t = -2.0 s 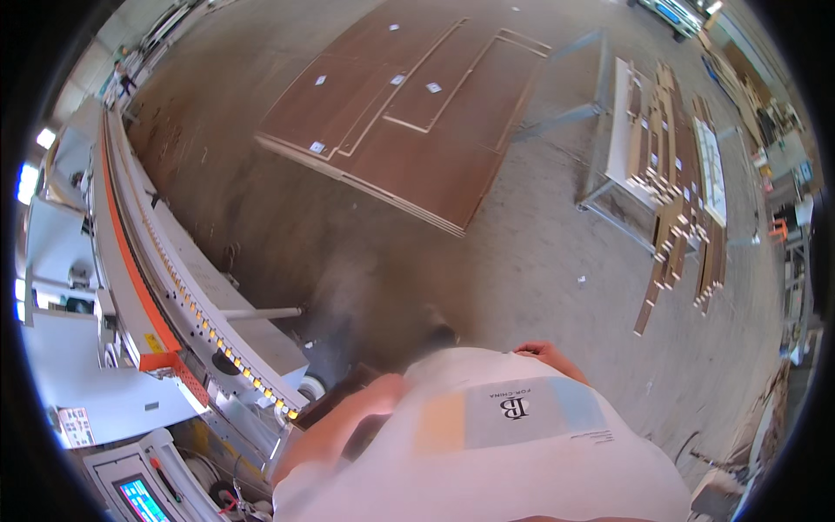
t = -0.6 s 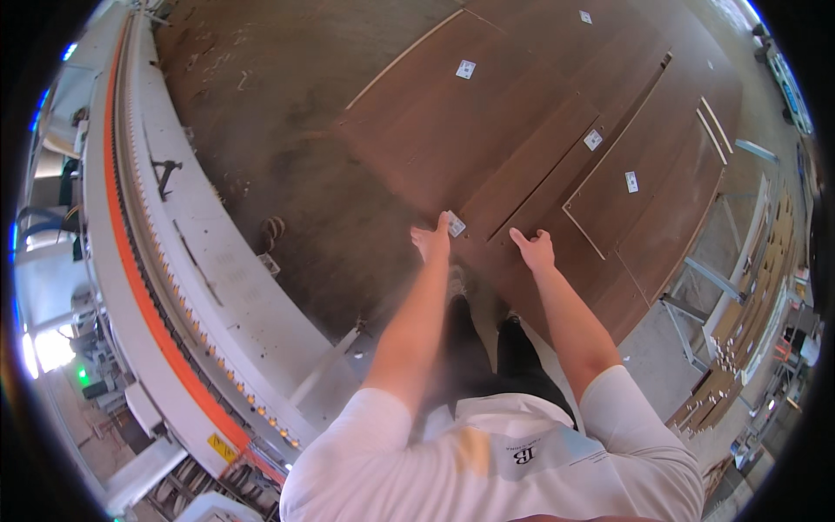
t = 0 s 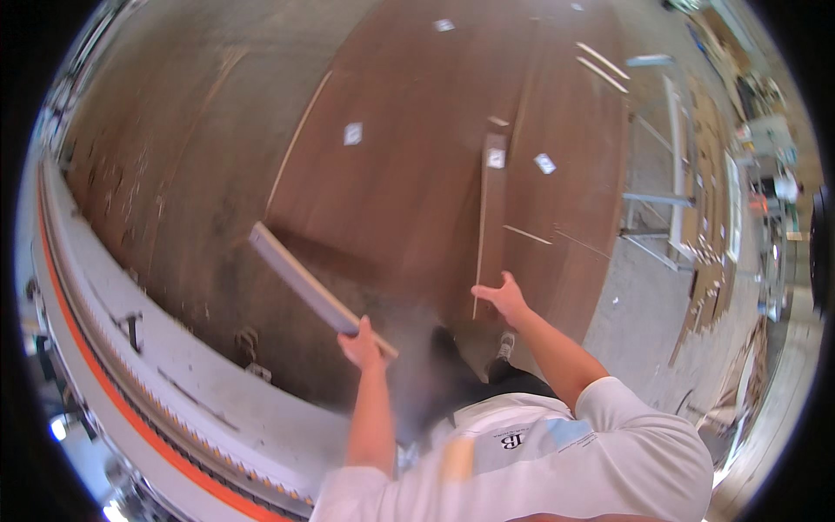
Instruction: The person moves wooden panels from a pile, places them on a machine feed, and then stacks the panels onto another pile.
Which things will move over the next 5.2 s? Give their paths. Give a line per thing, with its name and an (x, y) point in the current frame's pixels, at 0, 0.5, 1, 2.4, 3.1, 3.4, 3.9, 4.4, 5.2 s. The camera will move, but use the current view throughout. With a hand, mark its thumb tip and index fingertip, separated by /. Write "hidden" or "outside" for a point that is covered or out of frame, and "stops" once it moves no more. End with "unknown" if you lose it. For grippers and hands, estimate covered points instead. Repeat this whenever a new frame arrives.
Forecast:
narrow brown wooden strip: (320, 290) (575, 276) (701, 327) (711, 197) (703, 202) (703, 202) (703, 202) (703, 202) hidden
narrow brown wooden strip: (492, 215) (588, 264) (698, 325) (712, 198) (705, 202) (705, 202) (705, 202) (705, 202) hidden
long brown wooden panel: (548, 144) (548, 144) (548, 144) (548, 144) (548, 144) (548, 144) (548, 144) (550, 149) (557, 295)
left hand: (367, 314)/(354, 323) (545, 341)/(531, 328) (675, 366)/(668, 351) (698, 229)/(696, 215) (603, 326)/(600, 326) (559, 347)/(560, 345) (498, 253)/(478, 238) (506, 241)/(495, 227) (492, 412)/(485, 409)
right hand: (479, 286)/(497, 275) (563, 341)/(563, 331) (663, 363)/(661, 349) (656, 376)/(649, 377) (647, 354)/(643, 353) (642, 342)/(637, 342) (587, 296)/(583, 288) (550, 241)/(551, 238) (551, 320)/(539, 326)

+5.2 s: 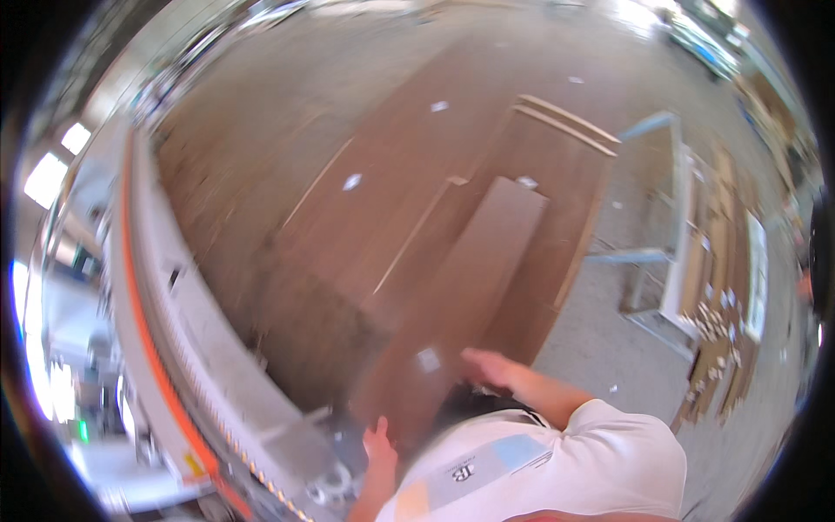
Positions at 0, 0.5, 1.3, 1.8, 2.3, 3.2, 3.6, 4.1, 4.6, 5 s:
long brown wooden panel: (450, 313) (401, 413) (317, 437) (302, 438) (285, 412) (203, 281) stops
left hand: (384, 417)/(382, 415) (327, 507)/(339, 508) (285, 501)/(275, 510) (288, 494)/(288, 503) (268, 470)/(265, 479) (299, 493)/(313, 488) (306, 481)/(319, 476) (300, 464)/(298, 466) (363, 312)/(351, 319) (374, 283)/(357, 303)
right hand: (467, 354)/(461, 362) (483, 303)/(478, 310) (417, 347)/(414, 351) (376, 377)/(380, 378) (349, 344)/(353, 346) (500, 403)/(506, 406) (498, 400)/(501, 402) (516, 384)/(518, 387) (506, 374)/(508, 375) (513, 425)/(515, 426)

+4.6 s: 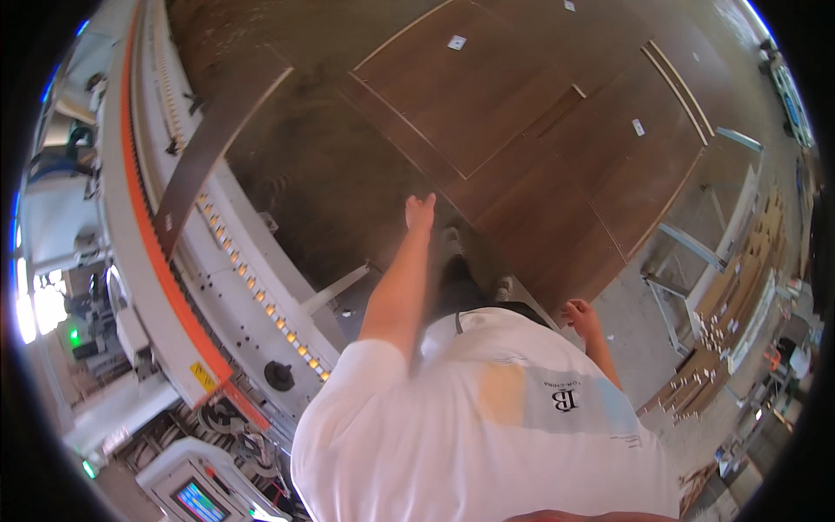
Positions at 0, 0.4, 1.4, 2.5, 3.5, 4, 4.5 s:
square brown wooden panel: (450, 81) (451, 79) (459, 180) (360, 367) (332, 407) (290, 367) (163, 231)
left hand: (431, 194)/(410, 198) (448, 163)/(419, 180) (404, 262)/(403, 259) (388, 448)/(389, 438) (381, 438)/(388, 435) (353, 418)/(350, 412) (393, 393)/(394, 387)
right hand: (568, 303)/(566, 303) (562, 356)/(560, 356) (576, 234)/(579, 228) (466, 289)/(473, 287) (403, 391)/(414, 389) (393, 366)/(396, 361) (558, 323)/(560, 323)

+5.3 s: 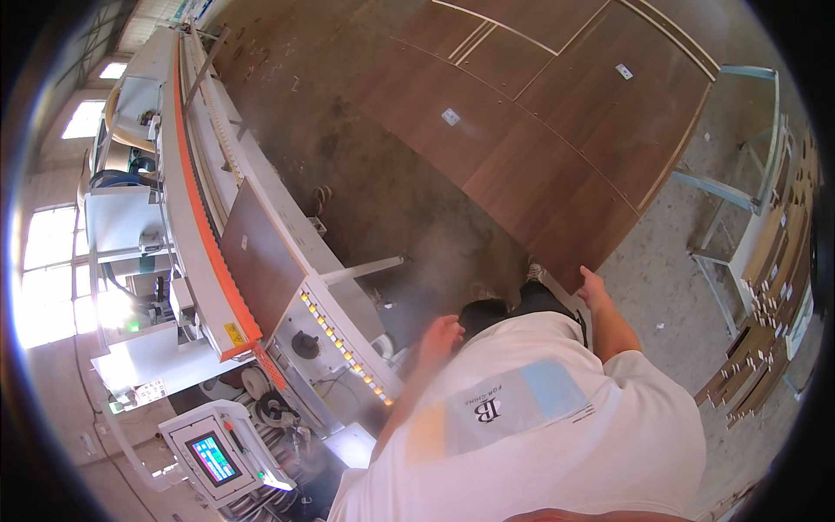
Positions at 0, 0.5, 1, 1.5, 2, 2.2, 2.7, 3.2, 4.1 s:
wide long brown wooden panel: (502, 163) (494, 156) (506, 176) (490, 188) (408, 253) (396, 284) (364, 316) (354, 322) (297, 118)
left hand: (456, 327)/(456, 319) (440, 306)/(443, 299) (473, 223)/(478, 224) (479, 211)/(481, 207) (418, 301)/(420, 291) (414, 330)/(415, 316) (404, 355)/(396, 370) (394, 352)/(387, 368) (369, 304)/(359, 307)
right hand: (582, 265)/(581, 268) (596, 269)/(592, 276) (670, 329)/(659, 319) (701, 301)/(689, 297) (658, 170)/(650, 175) (609, 136)/(606, 149) (548, 160)/(548, 166) (525, 160)/(526, 167) (508, 172)/(520, 151)

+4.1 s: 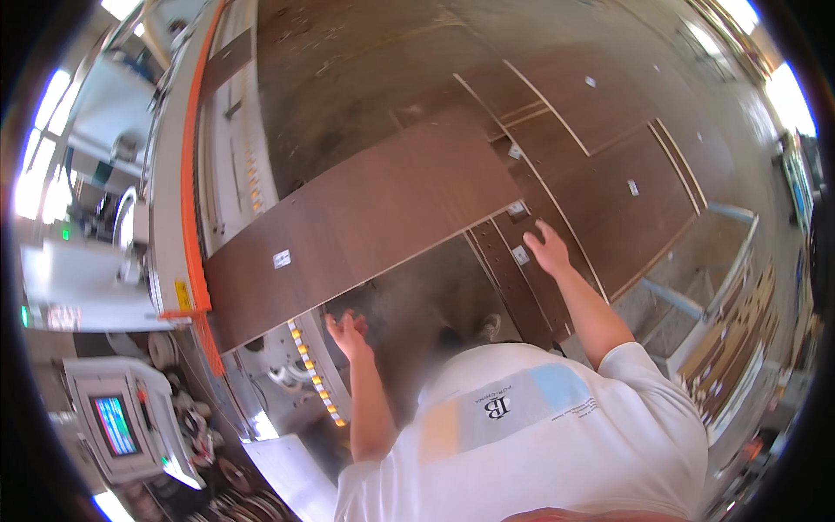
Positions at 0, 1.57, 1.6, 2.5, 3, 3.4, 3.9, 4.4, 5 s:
narrow brown wooden strip: (506, 278) (523, 277) (529, 279) (714, 376) (723, 377) (725, 377) (723, 366) (723, 366) hidden
left hand: (350, 316)/(333, 315) (408, 369)/(410, 365) (410, 363)/(412, 360) (514, 367)/(511, 366) (532, 384)/(530, 380) (542, 387)/(536, 384) (552, 384)/(547, 379) (477, 394)/(476, 391) (484, 406)/(482, 399)
right hand: (529, 239)/(541, 225) (548, 340)/(560, 329) (552, 345)/(566, 334) (684, 396)/(688, 405) (706, 389)/(709, 396) (706, 382)/(707, 387) (591, 388)/(588, 390) (604, 329)/(599, 340) (603, 310)/(595, 316)

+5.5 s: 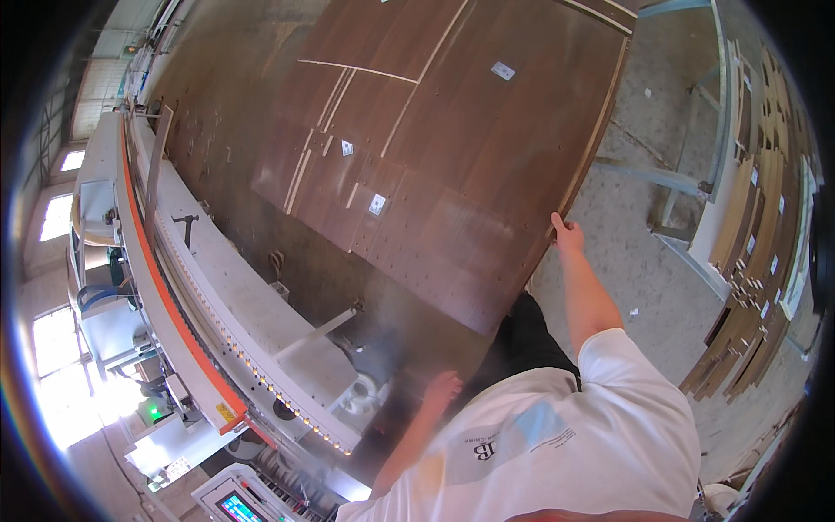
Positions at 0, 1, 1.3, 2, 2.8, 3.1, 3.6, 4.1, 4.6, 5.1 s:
large brown wooden panel: (502, 98) (468, 173) (442, 237) (406, 341) (346, 398) (371, 348) (376, 339) (367, 348) (351, 371) (349, 377)
metal air blow gun with hose: hidden hidden hidden hidden (311, 494) (311, 494) (316, 505) (336, 481) (360, 435) (396, 485)
left hand: (455, 380)/(456, 373) (420, 288)/(430, 285) (387, 359)/(400, 356) (366, 447)/(380, 448) (336, 472)/(331, 475) (323, 488)/(324, 490) (315, 504)/(320, 504) (341, 485)/(339, 488) (368, 439)/(368, 435) (403, 486)/(405, 483)
right hand: (555, 213)/(559, 223) (522, 270)/(523, 287) (584, 215)/(591, 213) (547, 248)/(563, 251) (433, 363)/(450, 352) (421, 363)/(434, 352) (424, 365)/(439, 354) (435, 349)/(444, 337) (426, 367)/(436, 365) (423, 368)/(427, 364)

